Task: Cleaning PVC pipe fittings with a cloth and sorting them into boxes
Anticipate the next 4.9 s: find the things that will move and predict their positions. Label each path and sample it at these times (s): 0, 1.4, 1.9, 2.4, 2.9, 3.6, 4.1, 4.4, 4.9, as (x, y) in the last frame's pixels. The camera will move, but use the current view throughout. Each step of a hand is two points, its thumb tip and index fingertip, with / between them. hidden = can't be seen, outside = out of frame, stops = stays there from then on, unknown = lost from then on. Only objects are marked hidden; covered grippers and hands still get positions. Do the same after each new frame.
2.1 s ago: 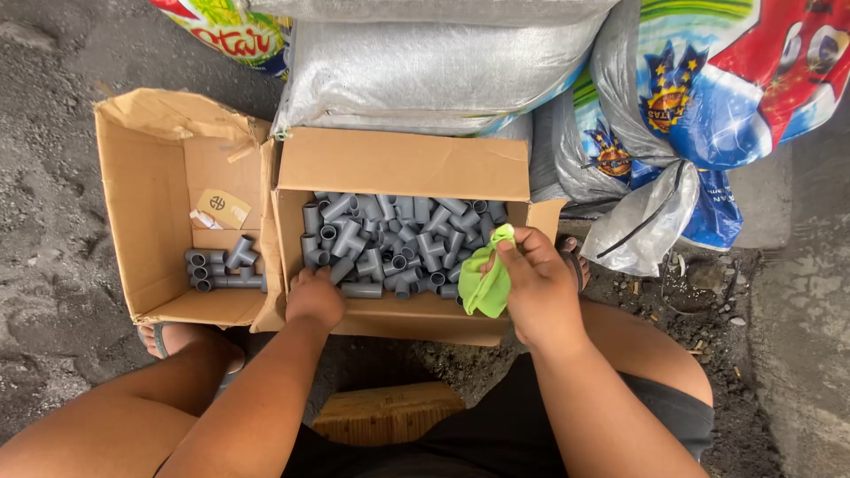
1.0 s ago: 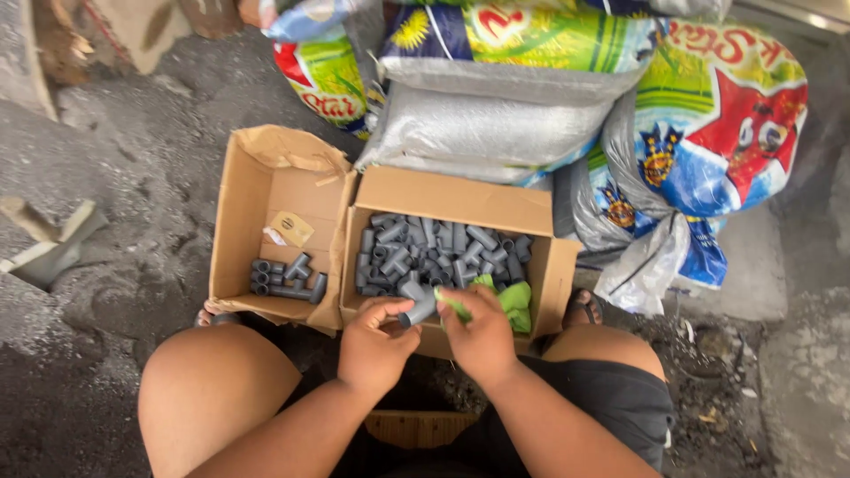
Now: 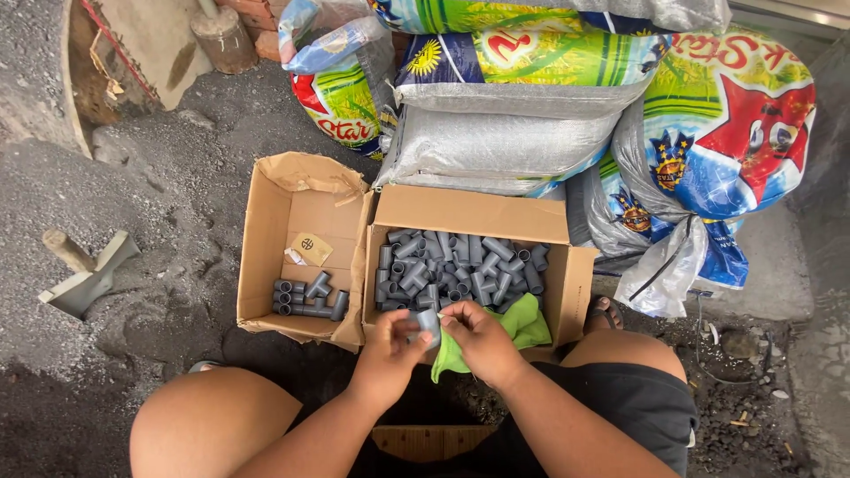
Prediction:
gray PVC tee fitting: (426, 323) (421, 336) (421, 335) (421, 345) (418, 334) (418, 338) stops
small green wiping cloth: (448, 351) (439, 340) (435, 353) (439, 349) (437, 345) (441, 346) (435, 348) stops
left hand: (428, 337)/(411, 316) (413, 326)/(429, 344) (423, 329)/(428, 357) (439, 346)/(431, 349) (424, 332)/(424, 346) (423, 332)/(424, 336) (423, 325)/(411, 351) (418, 321)/(423, 325) (398, 312)/(414, 334)
right hand: (444, 320)/(440, 319) (440, 328)/(427, 317) (428, 343)/(421, 343) (431, 339)/(421, 314) (431, 339)/(426, 304) (440, 326)/(434, 315) (429, 336)/(426, 339) (429, 334)/(428, 331) (425, 339)/(422, 323)

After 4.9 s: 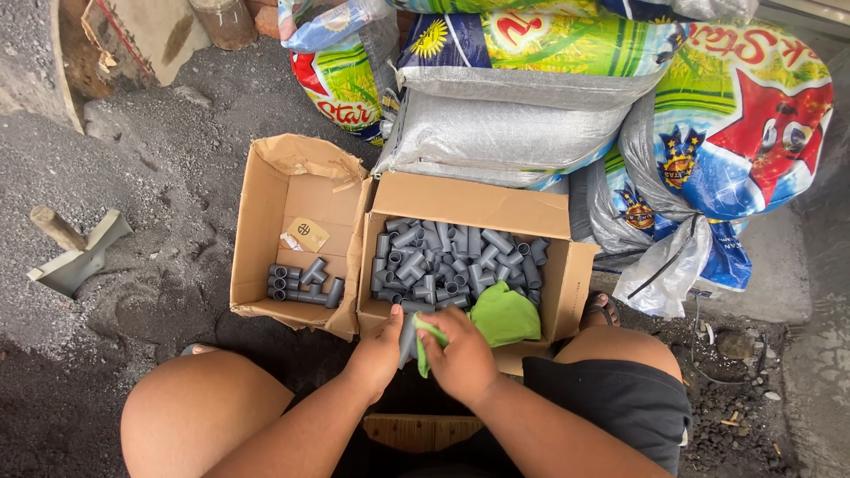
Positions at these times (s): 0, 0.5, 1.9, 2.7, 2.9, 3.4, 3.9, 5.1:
small green wiping cloth: (425, 341) (460, 341) (397, 348) (398, 351) (424, 345) (422, 337) (416, 337) (410, 330)
left hand: (394, 305)/(409, 327) (385, 303)/(405, 328) (388, 312)/(409, 319) (396, 307)/(399, 307) (395, 305)/(400, 305) (397, 304)/(404, 306) (402, 309)/(405, 310) (390, 307)/(394, 322)
right hand: (421, 333)/(418, 317) (401, 357)/(390, 348) (404, 353)/(389, 333) (405, 353)/(391, 343) (423, 325)/(418, 307) (420, 329)/(417, 315) (417, 340)/(408, 327) (411, 336)/(403, 326)

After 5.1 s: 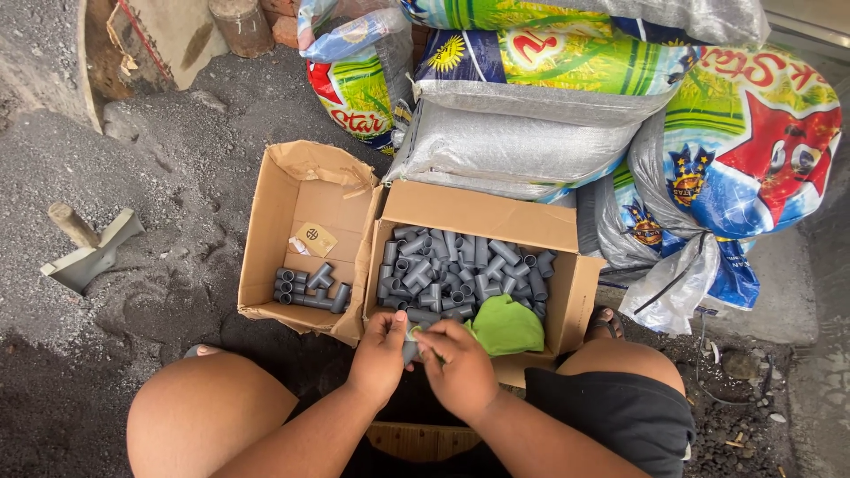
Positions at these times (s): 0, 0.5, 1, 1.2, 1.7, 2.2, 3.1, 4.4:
small green wiping cloth: (421, 337) (425, 343) (423, 337) (428, 334) (424, 352) (425, 357) (435, 348) (428, 337)
left hand: (400, 313)/(404, 328) (403, 313)/(408, 328) (400, 309)/(409, 319) (400, 310)/(407, 316) (400, 309)/(410, 311) (401, 308)/(416, 324) (404, 311)/(406, 321) (401, 309)/(415, 325)
right hand: (422, 344)/(414, 333) (419, 346)/(412, 340) (421, 341)/(416, 325) (425, 336)/(420, 322) (412, 350)/(406, 340) (417, 340)/(412, 330) (435, 326)/(435, 322) (435, 328)/(430, 321)

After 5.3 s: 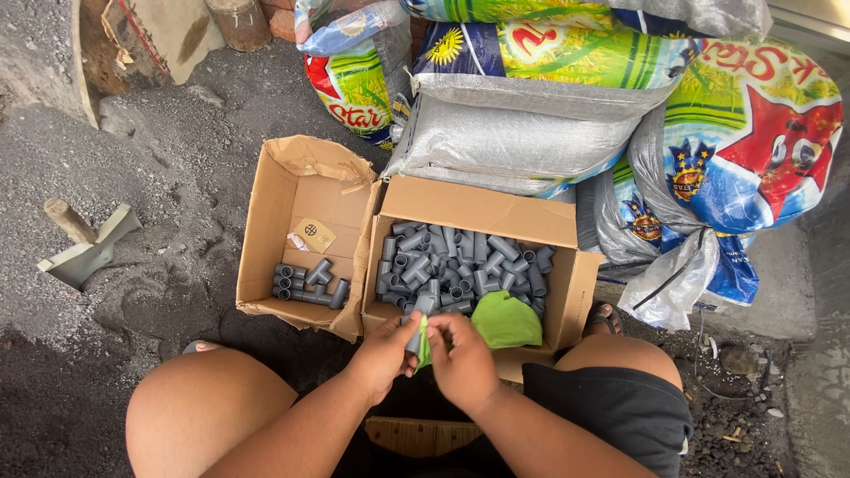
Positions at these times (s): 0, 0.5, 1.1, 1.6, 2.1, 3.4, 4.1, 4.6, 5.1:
small green wiping cloth: (424, 343) (427, 344) (432, 332) (433, 329) (436, 330) (435, 363) (426, 335) (434, 343) (431, 341)
left hand: (417, 315)/(425, 333) (409, 308)/(420, 341) (411, 315)/(425, 323) (415, 322)/(422, 324) (416, 326)/(423, 322) (422, 335)/(425, 342) (412, 323)/(415, 322) (417, 326)/(420, 322) (406, 313)/(416, 346)
right hand: (431, 331)/(427, 327) (430, 329)/(425, 326) (433, 325)/(428, 309) (429, 326)/(425, 312) (434, 325)/(427, 317) (439, 335)/(434, 340) (428, 334)/(425, 328) (439, 324)/(434, 316) (432, 323)/(427, 315)

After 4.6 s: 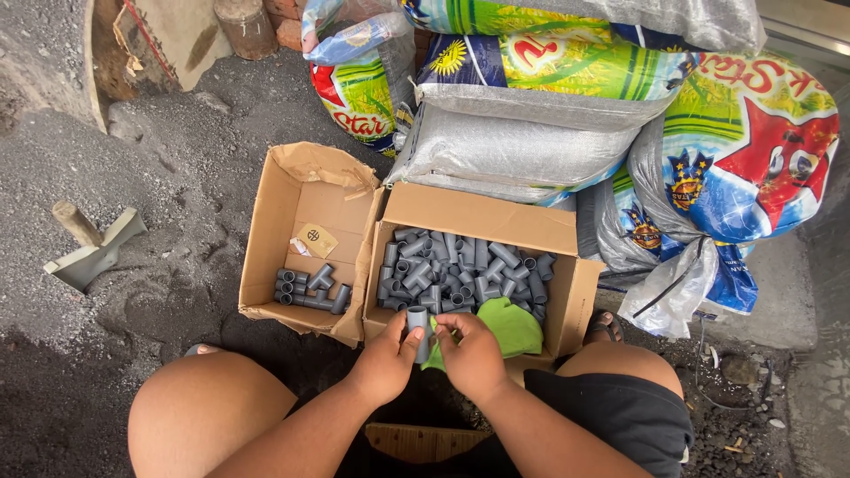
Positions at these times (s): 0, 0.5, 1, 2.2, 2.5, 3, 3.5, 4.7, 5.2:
small green wiping cloth: (436, 348) (432, 346) (428, 350) (426, 354) (440, 335) (440, 333) (444, 356) (441, 325) (439, 334)
left hand: (418, 331)/(422, 326) (408, 318)/(418, 350) (408, 320)/(420, 322) (423, 345)/(420, 321) (427, 346)/(418, 327) (425, 347)/(417, 331) (423, 354)/(429, 339) (424, 342)/(417, 324) (425, 341)/(418, 321)
right hand: (441, 328)/(436, 321) (434, 328)/(429, 319) (426, 341)/(418, 329) (423, 343)/(414, 333) (442, 326)/(437, 316) (445, 326)/(441, 311) (452, 328)/(443, 325) (439, 324)/(438, 307) (437, 328)/(440, 305)

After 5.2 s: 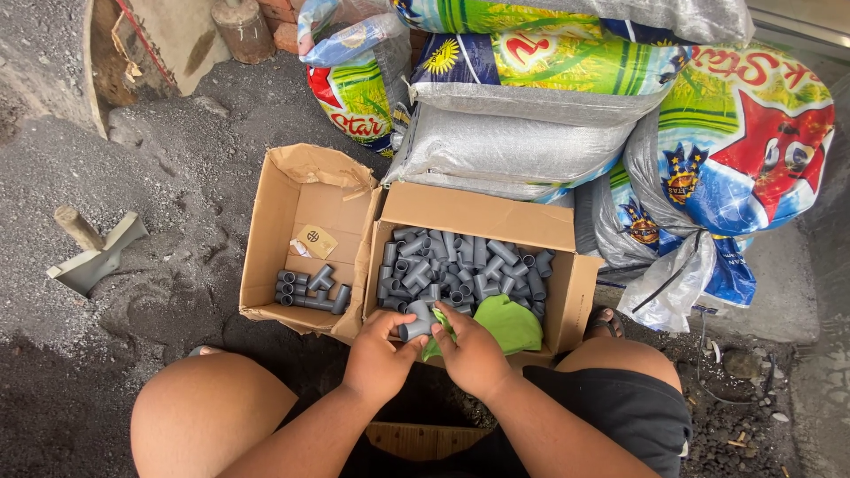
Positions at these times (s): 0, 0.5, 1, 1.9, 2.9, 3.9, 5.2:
gray PVC tee fitting: (418, 323) (417, 316) (417, 332) (418, 327) (410, 328) (397, 322) (398, 336)
small green wiping cloth: (437, 332) (444, 334) (434, 340) (438, 333) (434, 345) (430, 348) (423, 338)
left hand: (423, 339)/(415, 319) (416, 330)/(413, 306) (430, 352)/(426, 323) (413, 333)/(414, 300) (415, 324)/(407, 295) (409, 322)/(404, 301) (384, 322)/(399, 298)
right hand: (435, 326)/(438, 303) (452, 319)/(442, 305) (432, 326)/(426, 312) (443, 319)/(440, 306) (434, 322)/(427, 324) (431, 330)/(428, 334) (419, 320)/(414, 314)

